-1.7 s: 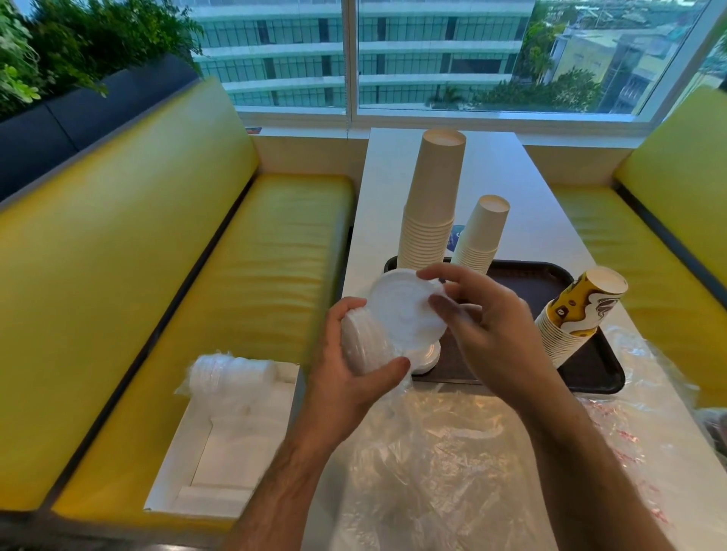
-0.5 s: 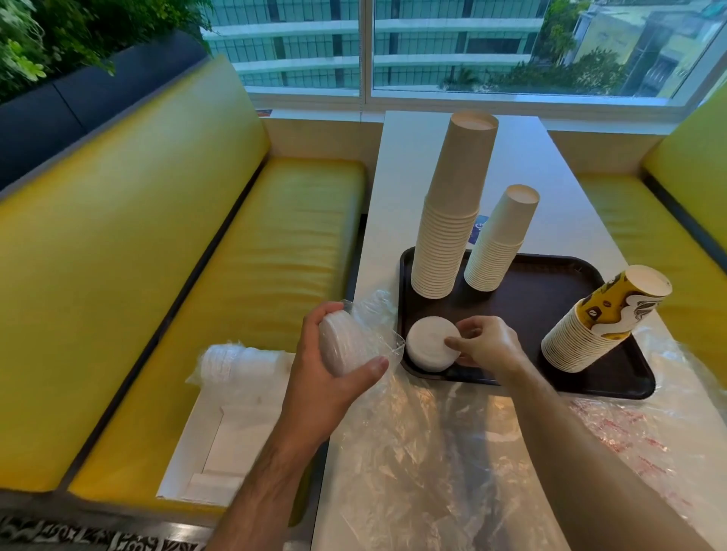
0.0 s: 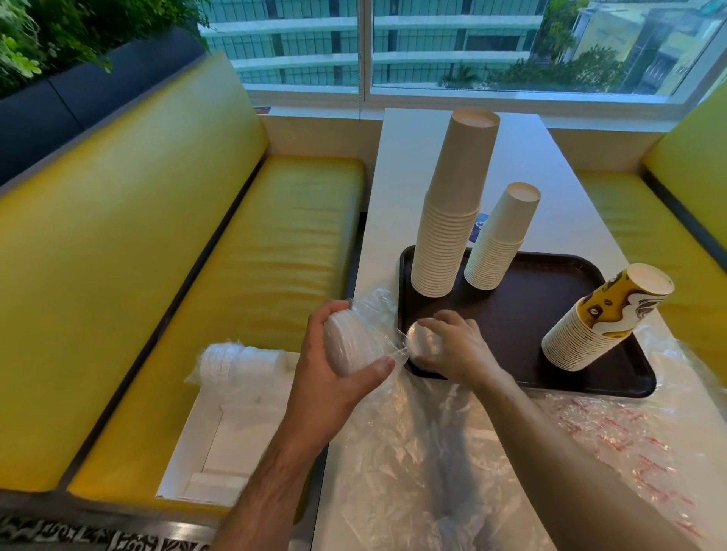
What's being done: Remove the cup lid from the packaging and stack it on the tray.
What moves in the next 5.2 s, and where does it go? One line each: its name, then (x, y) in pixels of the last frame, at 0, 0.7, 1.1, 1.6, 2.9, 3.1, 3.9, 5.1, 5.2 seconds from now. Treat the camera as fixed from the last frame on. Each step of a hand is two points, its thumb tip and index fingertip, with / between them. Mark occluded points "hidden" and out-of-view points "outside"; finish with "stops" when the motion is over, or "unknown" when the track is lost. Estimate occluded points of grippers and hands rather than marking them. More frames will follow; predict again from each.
white plastic cup lid: (429, 341) (430, 342) (441, 351) (441, 351) (441, 351) (441, 351) (441, 351) hidden hidden
white plastic cup lid: hidden hidden hidden (485, 377) (395, 314) (399, 308) (445, 327) (429, 341) (428, 341)
clear plastic lid sleeve: (362, 343) (371, 343) (402, 352) (469, 396) (356, 355) (360, 348) (387, 349) (374, 347) (373, 346)
left hand: (400, 367)/(352, 305) (412, 368)/(361, 301) (456, 383)/(394, 308) (526, 426)/(455, 333) (404, 384)/(359, 302) (408, 376)/(365, 297) (426, 374)/(381, 309) (414, 371)/(368, 306) (412, 372)/(366, 306)
right hand: (414, 356)/(418, 320) (414, 366)/(418, 318) (424, 318)/(419, 316) (489, 380)/(480, 393) (413, 332)/(415, 307) (410, 346)/(419, 303) (462, 334)/(461, 311) (434, 354)/(422, 319) (435, 352)/(417, 312)

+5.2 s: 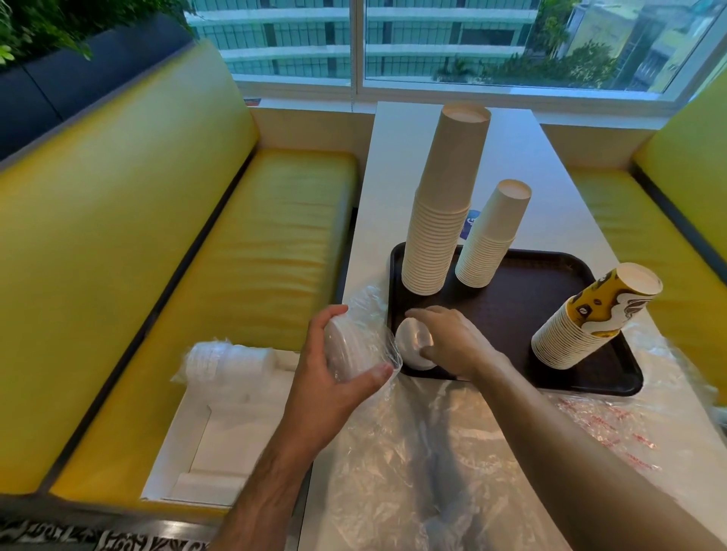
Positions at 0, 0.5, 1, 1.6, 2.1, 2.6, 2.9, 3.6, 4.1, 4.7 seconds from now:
white plastic cup lid: hidden hidden hidden (412, 366) (436, 355) (449, 340) (440, 345) (421, 334) (419, 337) (421, 340)
clear plastic lid sleeve: (359, 348) (359, 347) (374, 352) (387, 360) (387, 366) (388, 360) (383, 354) (365, 350) stops
left hand: (398, 374)/(353, 306) (395, 363)/(350, 301) (410, 373)/(363, 307) (425, 387)/(384, 309) (430, 386)/(381, 311) (441, 384)/(393, 309) (430, 384)/(389, 300) (398, 368)/(354, 308) (394, 370)/(354, 308) (402, 378)/(357, 306)
right hand: (425, 351)/(407, 310) (422, 350)/(407, 316) (413, 298)/(408, 297) (411, 351)/(401, 356) (429, 320)/(429, 303) (422, 335)/(431, 294) (409, 381)/(414, 310) (408, 362)/(424, 301) (404, 370)/(418, 310) (418, 354)/(435, 289)

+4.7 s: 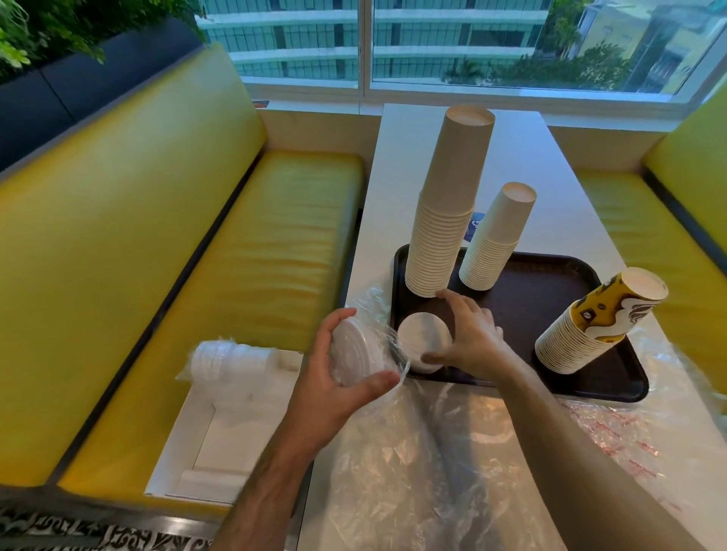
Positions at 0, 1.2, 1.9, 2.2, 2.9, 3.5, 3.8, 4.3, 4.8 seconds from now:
white plastic cup lid: hidden (411, 352) (421, 350) (416, 347) (436, 306) (422, 337) (421, 338) (422, 339) (423, 346)
white plastic cup lid: hidden hidden hidden hidden (355, 342) (334, 347) (335, 345) (345, 348) (364, 349)
clear plastic lid sleeve: (366, 353) (387, 359) (385, 359) (378, 355) (364, 347) (350, 350) (351, 350) (360, 351) (368, 352)
left hand: (402, 380)/(359, 308) (429, 389)/(380, 308) (435, 388)/(392, 308) (429, 386)/(388, 305) (403, 367)/(362, 300) (385, 369)/(348, 308) (384, 367)/(348, 306) (398, 372)/(355, 305) (413, 385)/(359, 304)
right hand: (420, 356)/(439, 292) (413, 349)/(415, 336) (397, 391)/(403, 314) (400, 385)/(406, 338) (419, 336)/(436, 304) (411, 361)/(414, 325) (411, 365)/(415, 327) (407, 363)/(420, 329) (408, 313)/(414, 306)

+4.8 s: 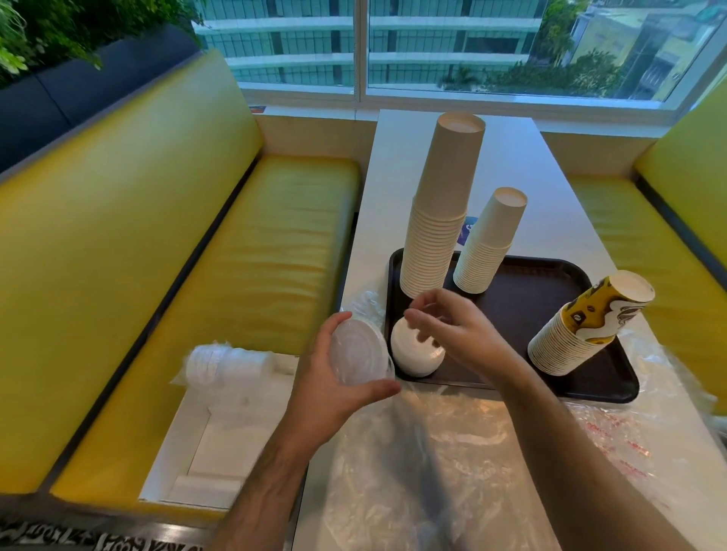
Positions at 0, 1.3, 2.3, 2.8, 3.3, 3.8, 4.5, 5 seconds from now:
white plastic cup lid: (358, 351) (424, 315) (416, 337) stops
clear plastic lid sleeve: (362, 354) (364, 359) (361, 357) (363, 357) (379, 369) (402, 375) (506, 431) (624, 504)
left hand: (406, 386)/(354, 307) (358, 355)/(351, 324) (352, 355)/(347, 327) (350, 342)/(350, 323) (346, 335)/(351, 315) (379, 398)/(382, 336) (472, 485)/(439, 349) outside/(582, 446)
right hand: (402, 315)/(408, 308) (416, 346)/(427, 286) (396, 350)/(401, 301) (401, 343)/(402, 296) (402, 335)/(401, 338) (448, 312)/(463, 262) (580, 481)/(581, 379) (671, 518)/(632, 411)

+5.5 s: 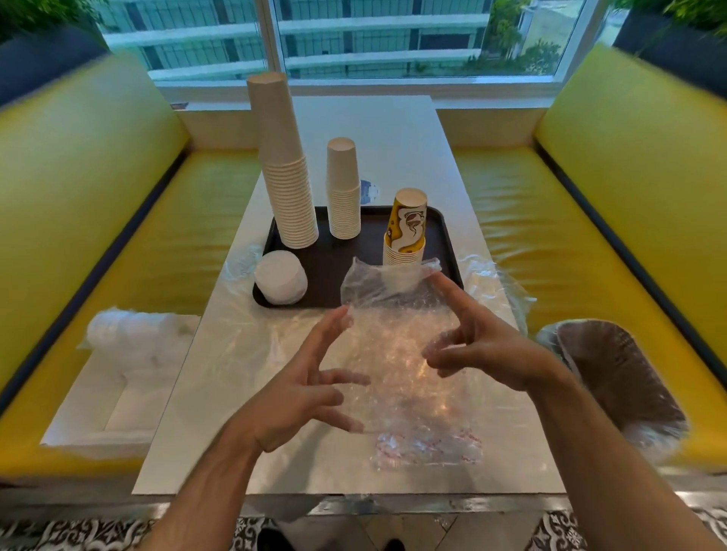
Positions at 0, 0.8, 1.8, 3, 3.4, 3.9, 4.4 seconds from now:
clear plastic lid sleeve: (398, 347) (423, 367) (420, 366) (416, 386) (416, 384) (423, 385) (422, 378)
left hand: (349, 399)/(351, 309) (394, 355)/(400, 325) (393, 362)/(372, 299) (426, 353)/(433, 330) (429, 349)/(438, 325) (435, 356)/(442, 323) (435, 337)/(439, 311)
right hand: (429, 362)/(428, 270) (451, 378)/(439, 297) (464, 395)/(452, 293) (399, 415)/(406, 381) (397, 425)/(398, 391) (387, 435)/(393, 397) (394, 430)/(395, 392)

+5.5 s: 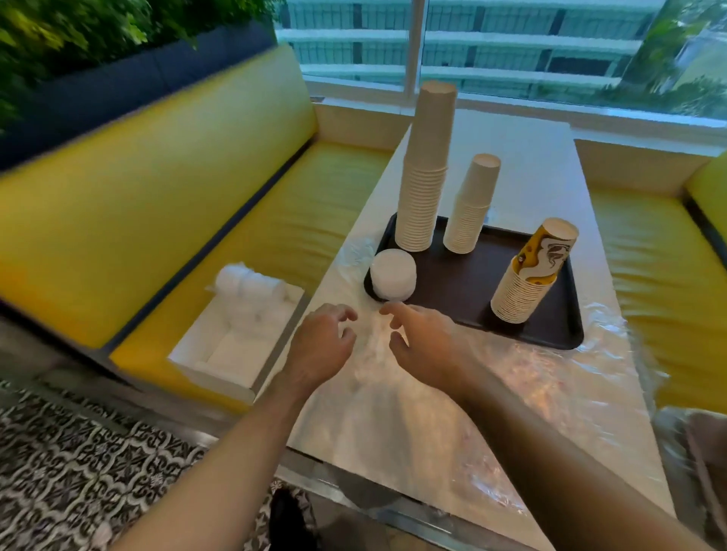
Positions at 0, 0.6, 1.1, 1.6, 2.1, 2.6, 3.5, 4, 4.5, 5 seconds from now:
plastic-wrapped pack of lids: (239, 282) (239, 282) (229, 275) (230, 278) (214, 266) (236, 247) (292, 251) (298, 250) (310, 229) (299, 225)
left hand: (347, 331)/(356, 318) (206, 288)/(203, 273) (232, 281)/(210, 260) (234, 275)/(224, 265) (202, 265)/(192, 250) (208, 251)/(214, 232) (270, 233)/(278, 228) (273, 232)/(265, 214) (274, 225)/(285, 224) (244, 161)/(275, 168)
right hand: (393, 331)/(379, 307) (258, 285)/(256, 269) (252, 290)/(257, 270) (258, 289)/(259, 274) (244, 271)/(247, 254) (222, 251)/(236, 234) (291, 231)/(295, 224) (324, 219)/(312, 233) (295, 225)/(305, 221) (281, 231)/(301, 212)

